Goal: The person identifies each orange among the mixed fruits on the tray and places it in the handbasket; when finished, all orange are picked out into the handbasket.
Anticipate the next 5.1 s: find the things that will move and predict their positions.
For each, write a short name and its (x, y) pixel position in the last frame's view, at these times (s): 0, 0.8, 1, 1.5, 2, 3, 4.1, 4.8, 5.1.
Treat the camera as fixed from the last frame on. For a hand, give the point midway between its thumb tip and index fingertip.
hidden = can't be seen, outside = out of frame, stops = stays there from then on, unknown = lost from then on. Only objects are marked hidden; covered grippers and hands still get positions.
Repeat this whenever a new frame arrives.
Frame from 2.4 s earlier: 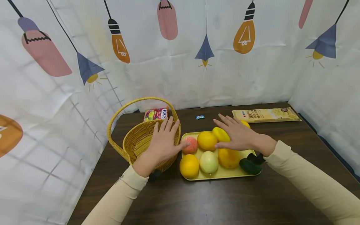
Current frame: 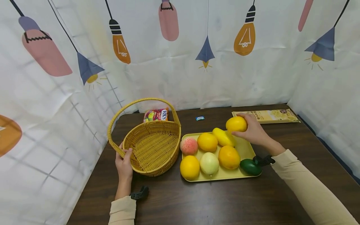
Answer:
yellow-orange orange: (236, 126) (185, 132) (176, 134) (161, 140) (149, 145) (142, 146) stops
right hand: (231, 123) (177, 131) (169, 133) (152, 139) (141, 145) (134, 145) (137, 144) (157, 143) (170, 145)

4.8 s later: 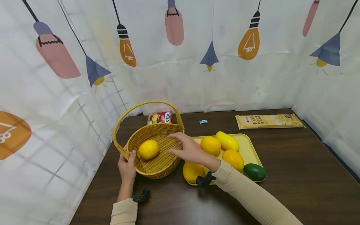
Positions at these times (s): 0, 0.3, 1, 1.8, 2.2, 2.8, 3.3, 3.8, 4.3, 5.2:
yellow-orange orange: (193, 171) (193, 171) (193, 171) (193, 170) (193, 171) (193, 171) (191, 168) (190, 162) (186, 154) (163, 155)
right hand: (161, 145) (174, 147) (183, 162) (182, 171) (183, 173) (185, 174) (183, 171) (182, 165) (180, 156) (156, 155)

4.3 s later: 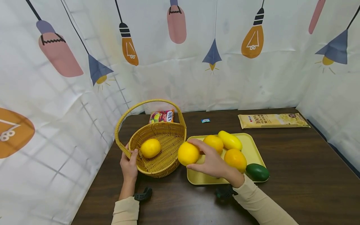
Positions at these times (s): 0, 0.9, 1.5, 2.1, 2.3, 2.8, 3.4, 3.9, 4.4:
yellow-orange orange: (188, 154) (166, 154) (159, 157) (150, 160) (150, 159) (154, 159) (157, 159) stops
right hand: (182, 155) (158, 154) (150, 157) (150, 158) (149, 159) (149, 158) (150, 160) (157, 161) (173, 158)

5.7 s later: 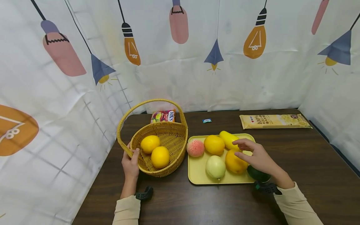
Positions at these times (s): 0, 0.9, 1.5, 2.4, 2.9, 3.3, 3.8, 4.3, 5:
deep-colored orange: (236, 161) (235, 161) (235, 160) (235, 145) (220, 143) (203, 143) (182, 145) (174, 140) (164, 137)
right hand: (231, 150) (227, 161) (228, 161) (227, 145) (212, 142) (195, 142) (174, 143) (165, 138) (155, 134)

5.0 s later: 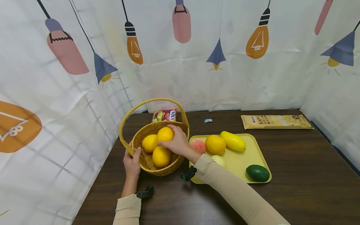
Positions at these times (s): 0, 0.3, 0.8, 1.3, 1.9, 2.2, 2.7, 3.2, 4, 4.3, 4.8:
right hand: (157, 133) (159, 133) (160, 131) (159, 134) (158, 136) (154, 140) (167, 141) (186, 141) (210, 132) (210, 135) (209, 141)

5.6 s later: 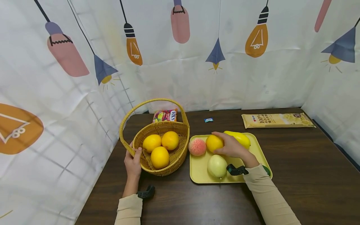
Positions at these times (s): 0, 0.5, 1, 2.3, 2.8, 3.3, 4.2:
yellow-orange orange: (215, 143) (217, 138) (211, 133) (178, 141) (171, 145) (171, 151) (171, 151)
right hand: (208, 143) (210, 137) (204, 131) (170, 139) (164, 144) (166, 145) (182, 148)

